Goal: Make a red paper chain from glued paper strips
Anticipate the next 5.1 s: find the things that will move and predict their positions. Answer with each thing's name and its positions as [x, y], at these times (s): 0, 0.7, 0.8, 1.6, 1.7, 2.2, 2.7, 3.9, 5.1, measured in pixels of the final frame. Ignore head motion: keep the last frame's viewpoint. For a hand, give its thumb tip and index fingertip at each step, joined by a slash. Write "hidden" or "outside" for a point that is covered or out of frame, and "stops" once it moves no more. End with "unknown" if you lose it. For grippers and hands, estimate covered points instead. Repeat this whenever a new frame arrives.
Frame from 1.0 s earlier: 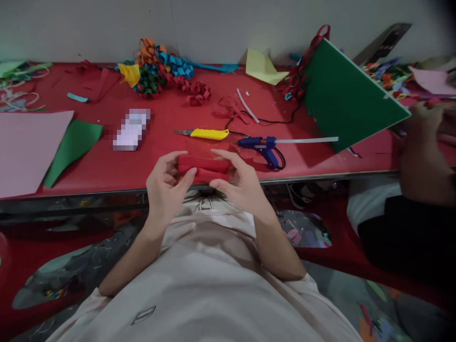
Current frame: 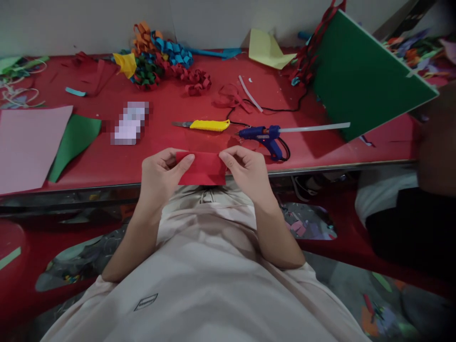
red paper strip: [203, 168] [204, 177] [205, 177] [201, 166] [202, 165] [204, 160] [202, 160] [200, 171] [201, 171]
left hand: [194, 155]/[191, 154] [197, 162]/[194, 159] [200, 162]/[198, 162] [198, 176]/[180, 140] [200, 168]/[185, 143] [197, 158]/[190, 156] [200, 160]/[191, 166] [187, 166]/[194, 164] [193, 162]/[197, 167]
right hand: [217, 155]/[216, 158] [211, 162]/[211, 167] [209, 164]/[209, 168] [220, 154]/[218, 158] [221, 153]/[218, 158] [213, 161]/[216, 147] [206, 164]/[212, 157] [218, 166]/[204, 163] [210, 167]/[205, 169]

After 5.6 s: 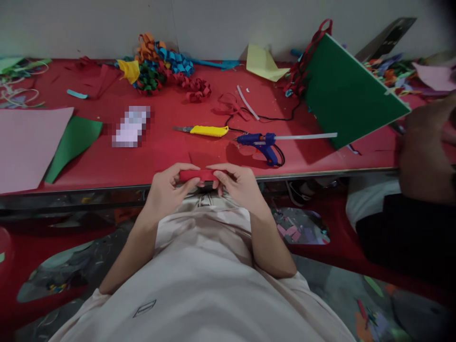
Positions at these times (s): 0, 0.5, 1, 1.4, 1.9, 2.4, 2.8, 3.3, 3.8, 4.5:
left hand: [202, 181]/[197, 169] [193, 173]/[193, 163] [189, 174]/[196, 169] [194, 172]/[196, 167] [197, 171]/[197, 169] [196, 171]/[201, 172] [201, 188]/[202, 171] [203, 180]/[202, 174] [202, 185]/[202, 180] [201, 169]/[195, 161]

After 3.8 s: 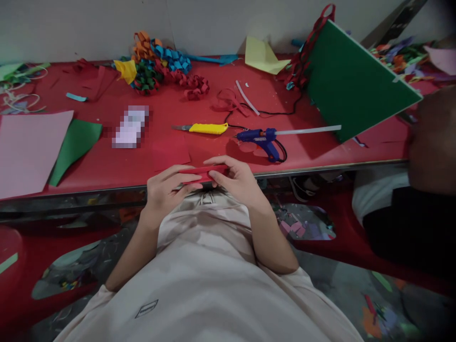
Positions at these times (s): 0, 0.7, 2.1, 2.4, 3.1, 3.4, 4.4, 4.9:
left hand: [202, 183]/[201, 178] [200, 168]/[194, 159] [198, 170]/[199, 167] [195, 171]/[198, 171] [201, 176]/[203, 176] [191, 171]/[196, 170] [189, 168]/[192, 166] [189, 166]/[190, 164]
right hand: [209, 172]/[204, 163] [207, 169]/[206, 164] [210, 171]/[202, 167] [213, 173]/[202, 171] [208, 174]/[204, 178] [215, 175]/[200, 173] [215, 169]/[204, 164] [213, 169]/[205, 165]

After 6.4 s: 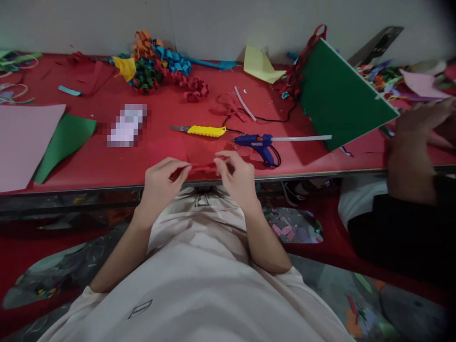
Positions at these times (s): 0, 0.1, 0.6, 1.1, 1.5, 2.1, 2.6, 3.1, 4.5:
red paper strip: [201, 169] [194, 158] [196, 161] [182, 165] [183, 164] [188, 164] [190, 165] [185, 164] [191, 174]
blue hot glue gun: [259, 143] [259, 143] [257, 142] [209, 164] [206, 165] [224, 163] [229, 163] [208, 164] [258, 150]
left hand: [189, 168]/[190, 167] [184, 163]/[188, 163] [180, 165]/[185, 154] [179, 166]/[183, 161] [178, 167]/[182, 161] [179, 167]/[182, 161] [178, 167]/[181, 162] [178, 166]/[182, 162] [176, 183]/[186, 172]
right hand: [221, 160]/[219, 161] [243, 157]/[244, 161] [246, 151]/[247, 152] [207, 172]/[212, 167] [204, 172]/[213, 169] [220, 172]/[230, 170] [226, 171]/[235, 171] [209, 171]/[217, 169] [205, 177]/[199, 164]

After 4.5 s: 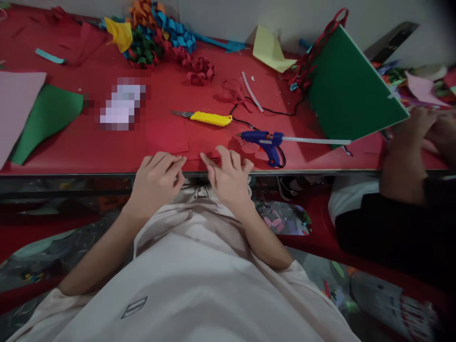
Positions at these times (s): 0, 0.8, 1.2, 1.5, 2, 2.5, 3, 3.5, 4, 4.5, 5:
red paper strip: [194, 164] [204, 164] [202, 165] [198, 164] [201, 165] [198, 165] [199, 163] [202, 167] [202, 162] [205, 165] [206, 165]
left hand: [178, 172]/[188, 162] [189, 168]/[195, 160] [185, 174]/[193, 159] [178, 171]/[185, 161] [189, 165]/[194, 161] [181, 174]/[186, 161] [189, 165]/[192, 161] [185, 174]/[188, 163] [192, 162]/[193, 159] [189, 173]/[192, 164] [193, 165]/[194, 163]
right hand: [209, 168]/[202, 154] [215, 163]/[214, 157] [219, 168]/[212, 156] [221, 167]/[215, 157] [210, 164]/[204, 157] [217, 167]/[213, 155] [207, 163]/[204, 161] [219, 169]/[214, 157] [217, 162]/[208, 157] [225, 174]/[217, 159] [221, 161]/[218, 161]

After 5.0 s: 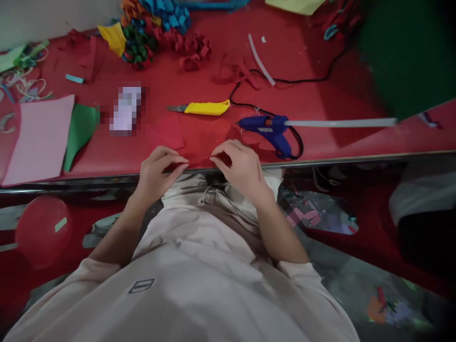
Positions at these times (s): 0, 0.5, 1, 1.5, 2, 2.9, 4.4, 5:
red paper strip: [199, 162] [167, 138] [188, 137] [170, 144] [164, 158] [209, 59] [204, 75] [204, 75]
left hand: [185, 163]/[187, 161] [144, 124]/[143, 123] [168, 136]/[172, 129] [162, 161]/[167, 164] [155, 154]/[165, 149] [199, 75]/[196, 63] [132, 142]/[113, 118] [135, 142]/[122, 120]
right hand: [214, 157]/[212, 157] [200, 146]/[215, 156] [199, 122]/[202, 126] [162, 100]/[166, 124] [152, 165]/[173, 172] [204, 149]/[187, 134] [174, 162]/[170, 147] [177, 161]/[172, 149]

